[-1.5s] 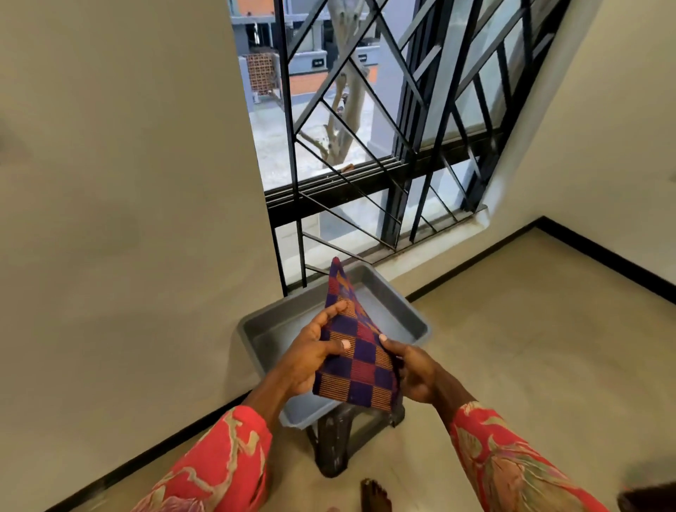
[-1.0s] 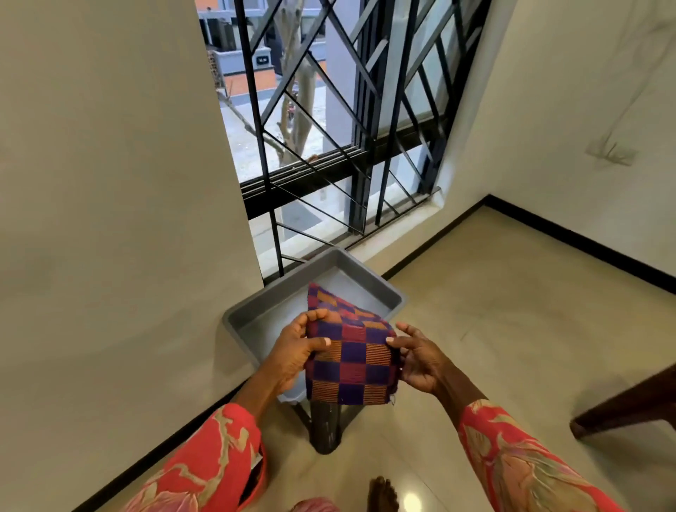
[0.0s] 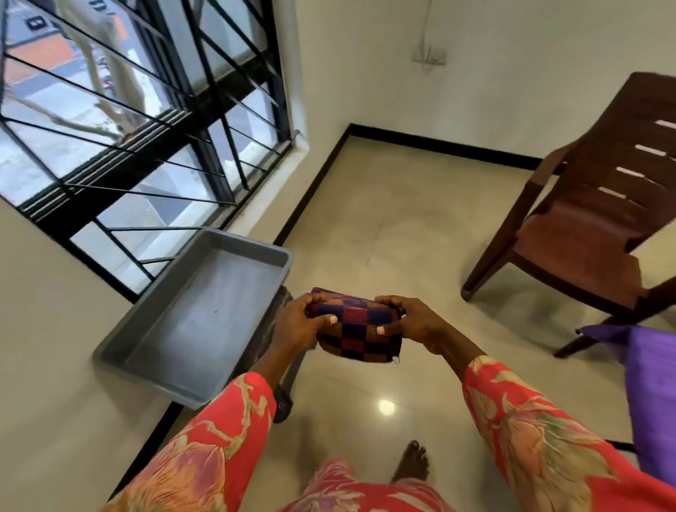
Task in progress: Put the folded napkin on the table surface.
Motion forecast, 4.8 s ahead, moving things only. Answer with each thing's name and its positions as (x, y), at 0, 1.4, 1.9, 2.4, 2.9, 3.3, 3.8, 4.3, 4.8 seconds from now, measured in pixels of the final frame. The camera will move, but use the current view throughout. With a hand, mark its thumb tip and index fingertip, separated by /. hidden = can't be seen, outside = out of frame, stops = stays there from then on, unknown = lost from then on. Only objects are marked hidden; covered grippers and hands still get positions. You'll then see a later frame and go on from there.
purple and orange checkered napkin: (356, 326) (585, 261) (620, 238) (667, 249) outside outside outside outside outside
left hand: (333, 319)/(328, 299) (576, 222)/(581, 225) (620, 202)/(631, 198) (663, 220)/(668, 224) outside outside outside outside outside
right hand: (380, 334)/(373, 304) (646, 240)/(617, 252) (673, 228)/(675, 227) outside outside outside outside outside outside

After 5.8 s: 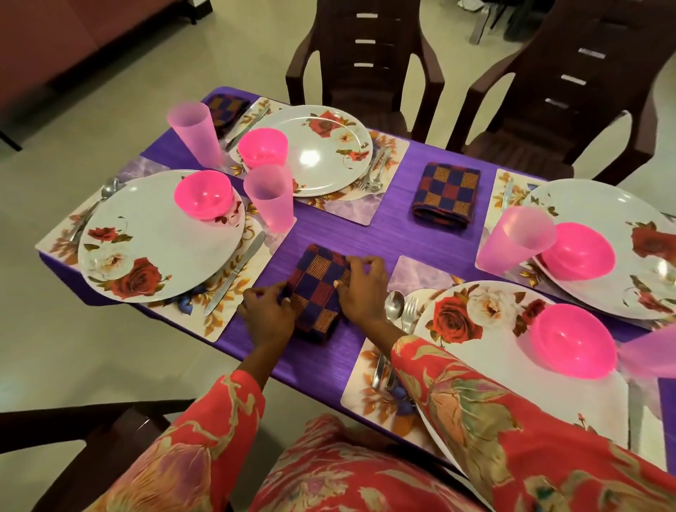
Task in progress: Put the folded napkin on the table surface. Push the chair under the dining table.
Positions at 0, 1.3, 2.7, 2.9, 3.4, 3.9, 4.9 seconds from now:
left hand: (282, 297)/(280, 280) (389, 342)/(372, 331) outside outside outside outside unknown
right hand: (339, 279)/(348, 258) (427, 347)/(414, 329) outside outside outside outside unknown

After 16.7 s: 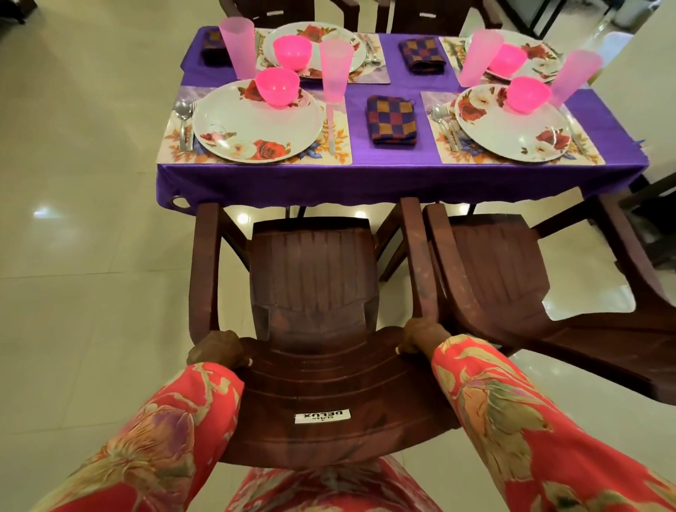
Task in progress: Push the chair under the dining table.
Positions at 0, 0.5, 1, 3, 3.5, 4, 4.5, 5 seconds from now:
brown plastic armchair: (533, 311) (533, 311) (533, 311) hidden (531, 322) (537, 327) (354, 306) (354, 306)
brown plastic armchair with white sticker: hidden (316, 335) (273, 306) (273, 306) (273, 306) (273, 306) (273, 306) hidden

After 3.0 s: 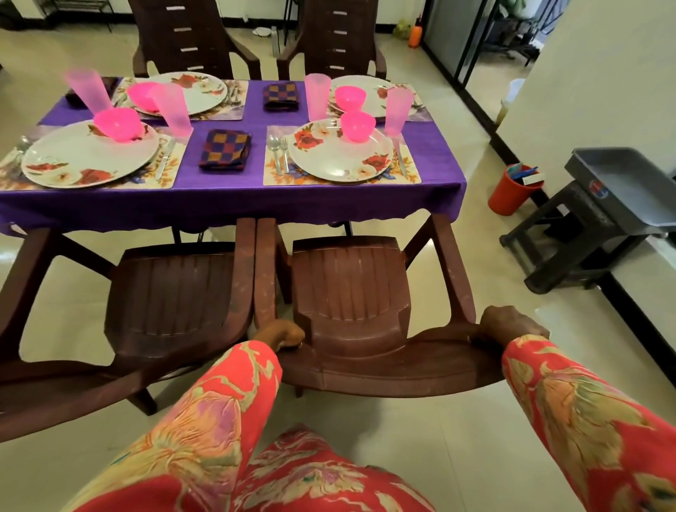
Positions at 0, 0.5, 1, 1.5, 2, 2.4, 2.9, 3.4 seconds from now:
brown plastic armchair: hidden (356, 333) (369, 338) (264, 333) (264, 333) (264, 333) (264, 333) hidden

